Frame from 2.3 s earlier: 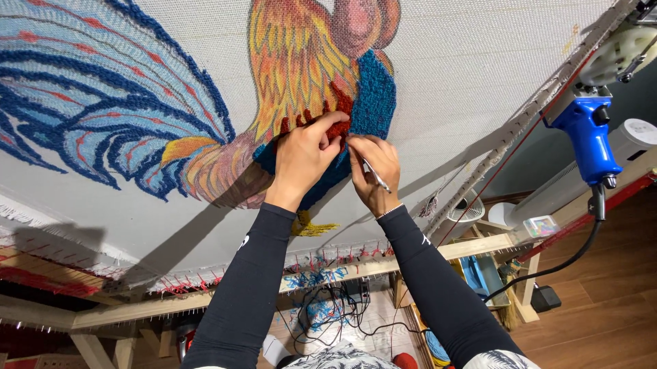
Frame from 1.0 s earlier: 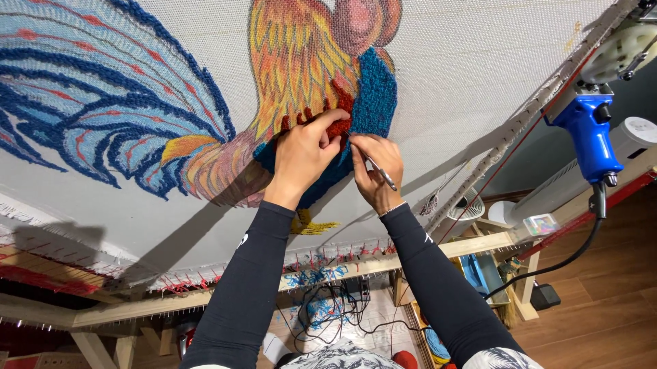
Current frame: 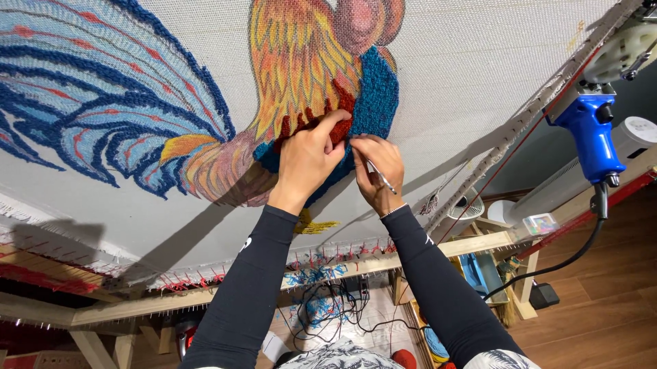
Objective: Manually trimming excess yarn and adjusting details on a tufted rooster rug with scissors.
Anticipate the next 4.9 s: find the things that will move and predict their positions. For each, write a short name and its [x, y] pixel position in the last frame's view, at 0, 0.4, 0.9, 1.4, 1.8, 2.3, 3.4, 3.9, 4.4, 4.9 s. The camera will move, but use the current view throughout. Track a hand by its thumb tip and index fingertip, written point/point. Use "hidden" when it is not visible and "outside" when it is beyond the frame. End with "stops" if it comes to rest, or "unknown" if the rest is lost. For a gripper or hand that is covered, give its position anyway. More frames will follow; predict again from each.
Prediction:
small metal scissors: [378, 172] [377, 168] [380, 168] [379, 170] [379, 167] [379, 166] [395, 162] [392, 153] [393, 183] [362, 197]
left hand: [344, 143]/[346, 114] [344, 141]/[344, 113] [346, 139]/[344, 114] [346, 139]/[345, 114] [346, 140]/[345, 114] [344, 142]/[345, 113] [344, 136]/[336, 97] [339, 134]/[334, 85] [305, 149]/[288, 122] [321, 166]/[321, 142]
right hand: [354, 148]/[353, 142] [355, 148]/[354, 143] [356, 148]/[355, 143] [354, 146]/[353, 141] [356, 146]/[355, 141] [355, 145]/[355, 139] [370, 143]/[372, 135] [366, 132]/[367, 123] [370, 163]/[371, 156] [339, 178]/[338, 169]

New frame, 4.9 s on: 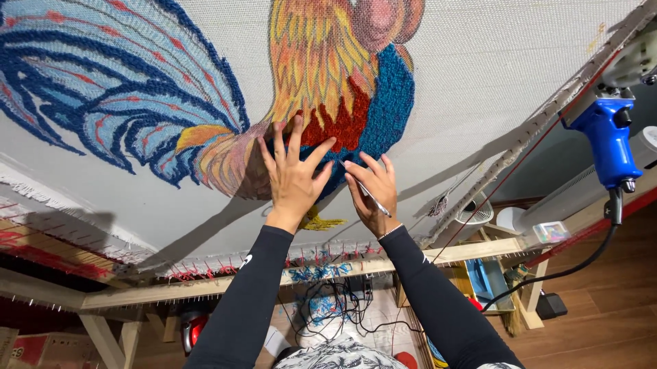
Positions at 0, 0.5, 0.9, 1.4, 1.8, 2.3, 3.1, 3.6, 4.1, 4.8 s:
right hand: [348, 175]/[348, 166] [347, 171]/[347, 164] [345, 169]/[346, 162] [347, 169]/[346, 163] [346, 165]/[346, 160] [348, 167]/[348, 162] [347, 165]/[347, 159] stops

